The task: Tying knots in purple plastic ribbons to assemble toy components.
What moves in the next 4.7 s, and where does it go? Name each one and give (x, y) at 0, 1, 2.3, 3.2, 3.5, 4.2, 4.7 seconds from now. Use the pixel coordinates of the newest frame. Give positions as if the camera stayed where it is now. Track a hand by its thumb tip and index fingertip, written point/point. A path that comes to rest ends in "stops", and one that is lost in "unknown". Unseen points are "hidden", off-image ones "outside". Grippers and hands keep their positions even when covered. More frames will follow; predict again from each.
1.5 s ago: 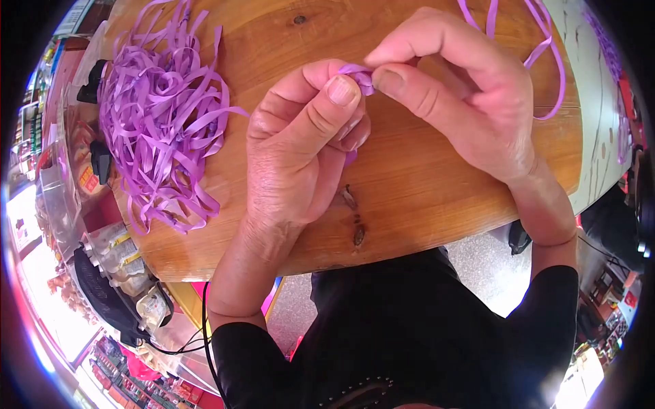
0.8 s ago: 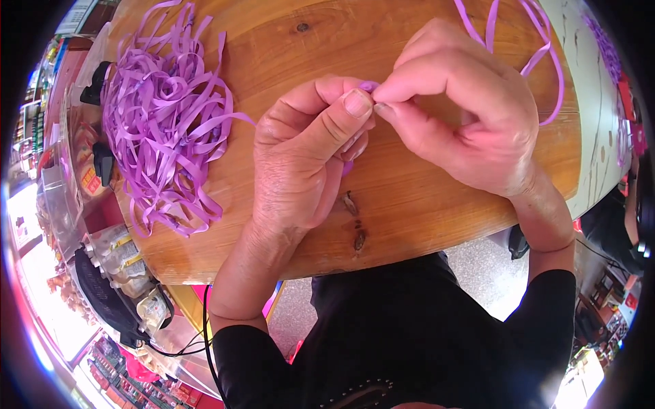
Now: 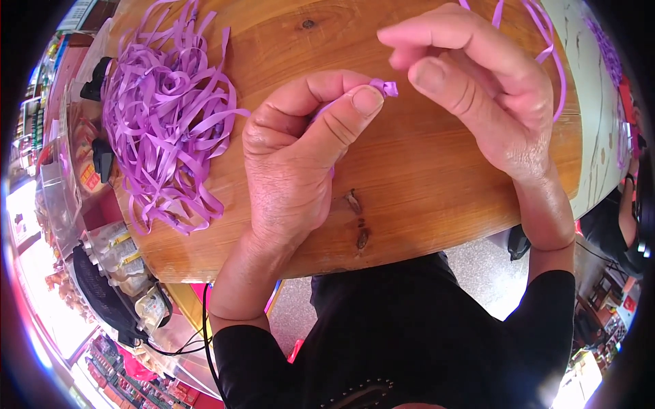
purple ribbon: (383, 88) (365, 86) (275, 47) (396, 55) (384, 97) (325, 8) (274, 12)
left hand: (360, 87)/(365, 77) (339, 90)/(343, 79) (194, 60)/(217, 58) (269, 72)/(268, 57) (362, 115)/(366, 106) (177, 99)/(176, 88) (125, 166)/(124, 157)
right hand: (402, 81)/(394, 47) (421, 112)/(402, 51) (436, 58)/(448, 46) unknown

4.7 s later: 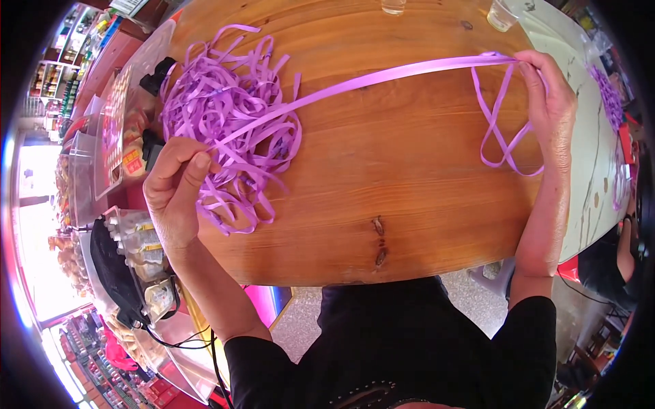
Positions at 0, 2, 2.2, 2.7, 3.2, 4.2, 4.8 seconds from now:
purple ribbon: (353, 83) (287, 147) (284, 143) (327, 160) (355, 185) (373, 182) (392, 168)
left hand: (206, 157)/(208, 149) (157, 243)/(160, 236) (150, 241)/(154, 234) (149, 220)/(167, 217) (231, 208)/(243, 200) (345, 215)/(349, 202) (386, 200)/(386, 190)
right hand: (525, 63)/(520, 54) (562, 60)/(558, 48) (556, 57)/(550, 46) (563, 62)/(554, 48) (564, 62)/(551, 47) (414, 191)/(404, 169) (412, 202)/(407, 184)

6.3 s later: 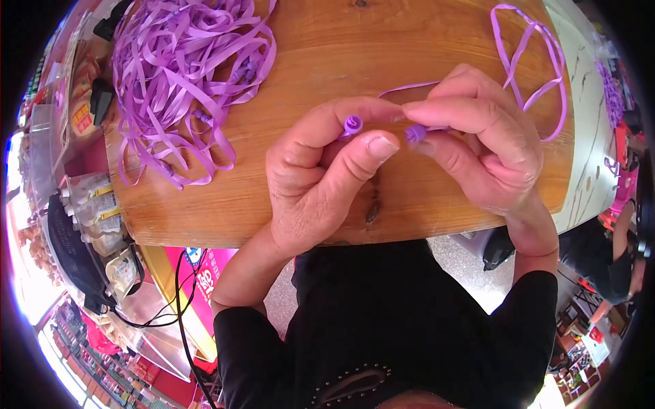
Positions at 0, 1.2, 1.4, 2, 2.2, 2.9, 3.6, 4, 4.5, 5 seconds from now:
purple ribbon: (407, 87) (398, 81) (398, 85) (396, 87) (398, 89) (397, 85) (399, 82) (443, 52) (515, 61) (535, 25)
left hand: (387, 141)/(391, 115) (395, 154)/(398, 139) (400, 161)/(404, 148) (398, 157)/(403, 145) (399, 160)/(400, 146) (410, 169)/(415, 156) (411, 164)/(414, 166) (381, 125)/(355, 66) (389, 125)/(390, 86) (398, 126)/(401, 108)
right hand: (420, 142)/(414, 105) (428, 146)/(423, 118) (425, 149)/(418, 123) (422, 154)/(410, 130) (424, 154)/(413, 131) (423, 165)/(416, 138) (411, 162)/(409, 137) (486, 52)/(483, 41) (562, 38)/(563, 34) (421, 45)/(420, 4)

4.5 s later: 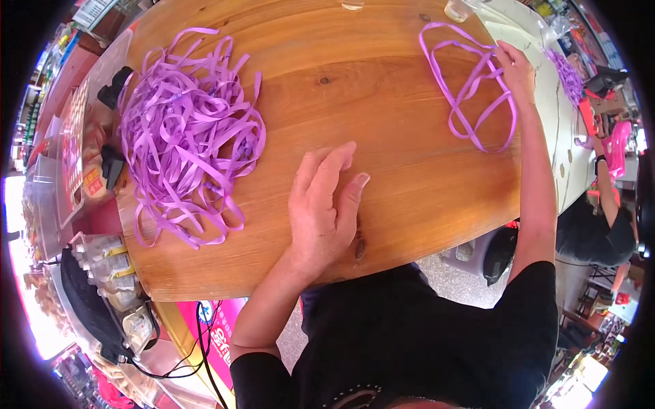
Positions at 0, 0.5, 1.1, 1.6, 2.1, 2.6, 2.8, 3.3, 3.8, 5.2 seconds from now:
purple ribbon: (461, 87) (461, 54) (461, 54) (461, 54) (461, 54) (461, 54) (461, 54) (461, 54) (461, 54) (540, 132)
purple ribbon: (481, 102) (481, 102) (481, 102) (481, 102) (481, 102) (481, 102) (481, 102) (481, 102) (481, 102) (546, 148)
purple ribbon: hidden hidden hidden (333, 147) (379, 137) (369, 91) (412, 92) (392, 109) (363, 131) (390, 123)
left hand: (355, 179)/(350, 151) (363, 178)/(362, 164) (374, 200)/(374, 187) (358, 203)/(358, 188) (365, 178)/(371, 172) (260, 152)/(257, 142) (337, 128)/(319, 83) (367, 114)/(369, 102) (351, 107)/(349, 98) (393, 104)/(395, 102)
right hand: (497, 47)/(497, 42) (371, 107)/(364, 74) (225, 137)/(223, 133) (408, 28)/(364, 28) (442, 60)/(405, 14) (445, 65)/(454, 25) (398, 104)/(419, 48) (433, 90)/(433, 51) (405, 82)/(422, 46) (547, 103)/(550, 93)

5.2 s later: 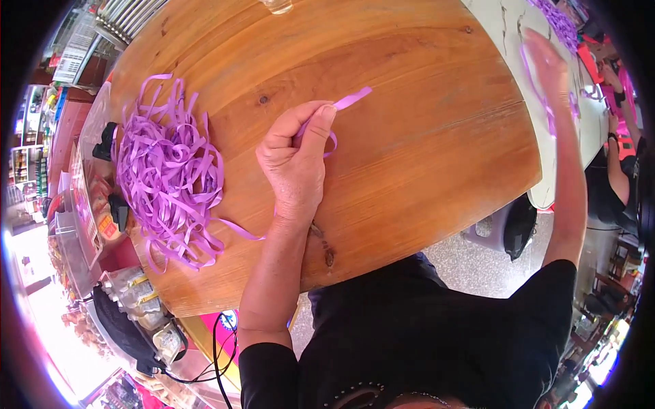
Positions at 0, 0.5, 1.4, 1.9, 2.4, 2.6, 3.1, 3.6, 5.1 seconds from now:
purple ribbon: (332, 128) (332, 137) (321, 131) (314, 116) (336, 129) (335, 134) (338, 131) (334, 138) (332, 142)
left hand: (331, 107)/(333, 104) (328, 111)/(329, 107) (320, 107)/(318, 97) (333, 110)/(326, 101) (327, 121)/(331, 115) (335, 119)/(339, 114) (336, 122)/(339, 113) (337, 115)/(338, 112) (344, 119)/(343, 112)
right hand: (544, 58)/(545, 45) (357, 120)/(338, 97) (352, 109)/(325, 89) (345, 107)/(322, 96) (350, 126)/(329, 103) (359, 118)/(333, 93) (368, 136)/(367, 137) (356, 115)/(337, 93) (358, 115)/(355, 108)

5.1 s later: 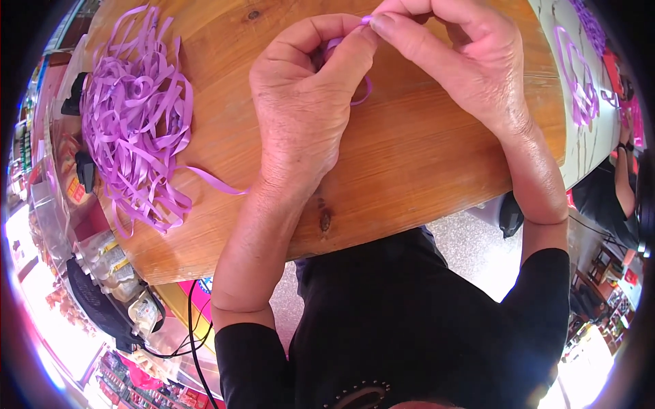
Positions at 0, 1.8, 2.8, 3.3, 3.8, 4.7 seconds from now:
purple ribbon: (353, 61) (379, 64) (379, 65) (364, 63) (370, 63) (369, 54)
left hand: (375, 33)/(371, 27) (362, 40)/(373, 35) (385, 51)/(387, 39) (366, 48)/(365, 38) (375, 51)/(372, 45) (360, 50)/(356, 39)
right hand: (398, 28)/(397, 17) (414, 42)/(409, 25) (434, 35)/(433, 20) (428, 27)/(422, 4) (438, 39)/(427, 14) (431, 25)/(435, 9)

